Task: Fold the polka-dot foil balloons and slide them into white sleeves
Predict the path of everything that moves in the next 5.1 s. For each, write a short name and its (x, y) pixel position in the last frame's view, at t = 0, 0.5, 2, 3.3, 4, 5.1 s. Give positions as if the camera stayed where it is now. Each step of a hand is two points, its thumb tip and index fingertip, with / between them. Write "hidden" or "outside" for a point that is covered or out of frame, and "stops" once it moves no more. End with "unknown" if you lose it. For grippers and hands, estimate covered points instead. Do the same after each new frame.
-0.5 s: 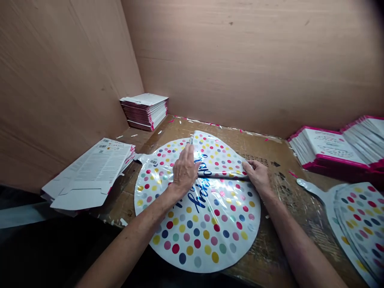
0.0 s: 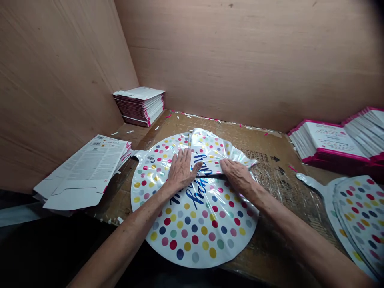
polka-dot foil balloon: (216, 156) (209, 193) (180, 180) (203, 190) (190, 210) (191, 191)
white paper sleeve: (85, 170) (85, 170) (85, 170) (132, 168) (171, 169) (180, 151)
left hand: (202, 163)/(191, 150) (192, 194)/(201, 191) (165, 188)/(176, 185) (154, 174)/(146, 178) (167, 188)/(164, 184) unknown
right hand: (230, 171)/(223, 170) (208, 231)/(205, 193) (196, 190)/(187, 187) (203, 178)/(202, 178) (182, 192)/(189, 194) (202, 172)/(202, 172)

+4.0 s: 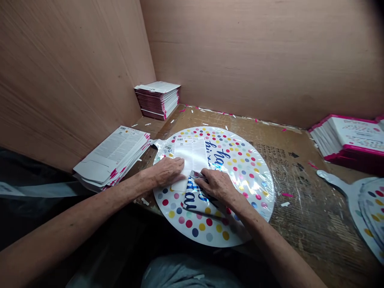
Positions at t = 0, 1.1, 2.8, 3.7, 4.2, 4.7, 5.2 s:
polka-dot foil balloon: (205, 196) (207, 179) hidden hidden hidden hidden hidden
white paper sleeve: (187, 158) (197, 140) (203, 168) (233, 203) (238, 208) (237, 204) (258, 211)
right hand: (198, 179)/(204, 182) (218, 161)/(217, 162) unknown

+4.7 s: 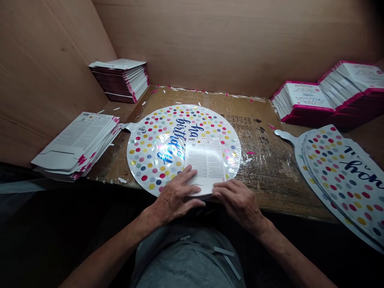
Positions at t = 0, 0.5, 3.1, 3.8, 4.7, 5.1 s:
white paper sleeve: (204, 166) (219, 166) hidden hidden hidden hidden
polka-dot foil balloon: (182, 148) (182, 148) (178, 140) (187, 146) (207, 129) (203, 126)
left hand: (202, 203)/(199, 193) (202, 179)/(190, 166) (134, 151)/(141, 150) (153, 142)/(150, 132) (201, 153)/(195, 164) (205, 144)/(197, 152)
right hand: (215, 192)/(213, 191) (226, 197)/(220, 189) (132, 126)/(139, 133) (193, 129)/(196, 136) (205, 166)/(207, 135) (218, 170)/(214, 160)

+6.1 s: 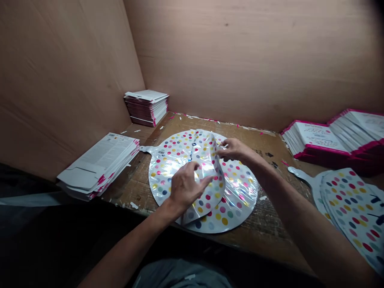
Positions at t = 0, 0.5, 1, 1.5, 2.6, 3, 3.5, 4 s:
polka-dot foil balloon: (210, 172) (187, 173) (190, 175) (204, 171) (217, 184) (218, 178) (230, 181) (220, 179)
left hand: (211, 178)/(200, 170) (177, 149)/(172, 155) unknown
right hand: (215, 155)/(217, 153) (171, 153)/(181, 157) (191, 147)/(194, 154) (225, 164)/(228, 169) (219, 171)/(222, 159) (224, 186)/(220, 176) (192, 236)/(194, 226) (235, 222)/(229, 212)

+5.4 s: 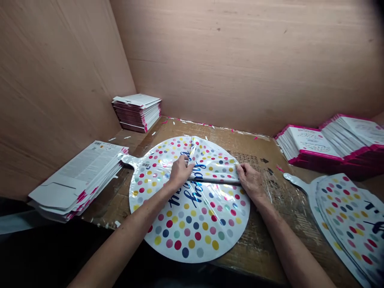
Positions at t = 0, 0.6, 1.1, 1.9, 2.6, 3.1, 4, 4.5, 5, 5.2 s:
polka-dot foil balloon: (214, 162) (215, 163) (229, 173) (177, 184) (180, 191) (191, 176) (183, 209) (195, 207) (222, 211) (190, 214)
white paper sleeve: (77, 174) (77, 174) (77, 174) (77, 174) (77, 174) (77, 174) (77, 174) (129, 177) (175, 179) (176, 172)
left hand: (193, 164)/(190, 159) (206, 172)/(199, 159) (213, 183)/(207, 162) (162, 194)/(158, 185) (163, 186)/(180, 174) (176, 173)/(174, 175) (140, 178)/(137, 173) unknown
right hand: (238, 167)/(238, 172) (225, 179)/(219, 170) (237, 195)/(234, 197) (189, 181)/(198, 189) (178, 201)/(174, 196) (200, 171)/(203, 178) (179, 191)/(190, 195) (192, 190)/(203, 196) (223, 196)/(225, 201) (189, 195)/(197, 202)

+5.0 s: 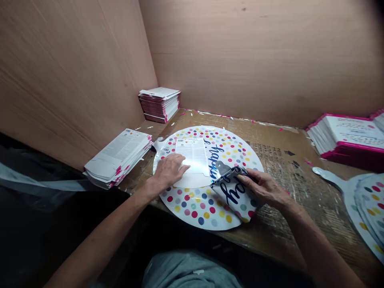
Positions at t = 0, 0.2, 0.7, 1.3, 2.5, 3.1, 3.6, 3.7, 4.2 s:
polka-dot foil balloon: (237, 192) (206, 192) (201, 186) (205, 170) hidden hidden hidden hidden hidden
white paper sleeve: (192, 162) (193, 157) (195, 148) (197, 138) (206, 171) (227, 199) (229, 200) (230, 201) (227, 197)
left hand: (191, 165)/(187, 163) (186, 173)/(188, 170) unknown
right hand: (239, 178)/(240, 184) (205, 176)/(212, 183) (203, 171)/(209, 164) (215, 156)/(216, 158) (212, 209)/(203, 193) (233, 219)/(229, 217) (232, 230)/(242, 234) (244, 252)/(256, 254) (239, 232)/(235, 228)

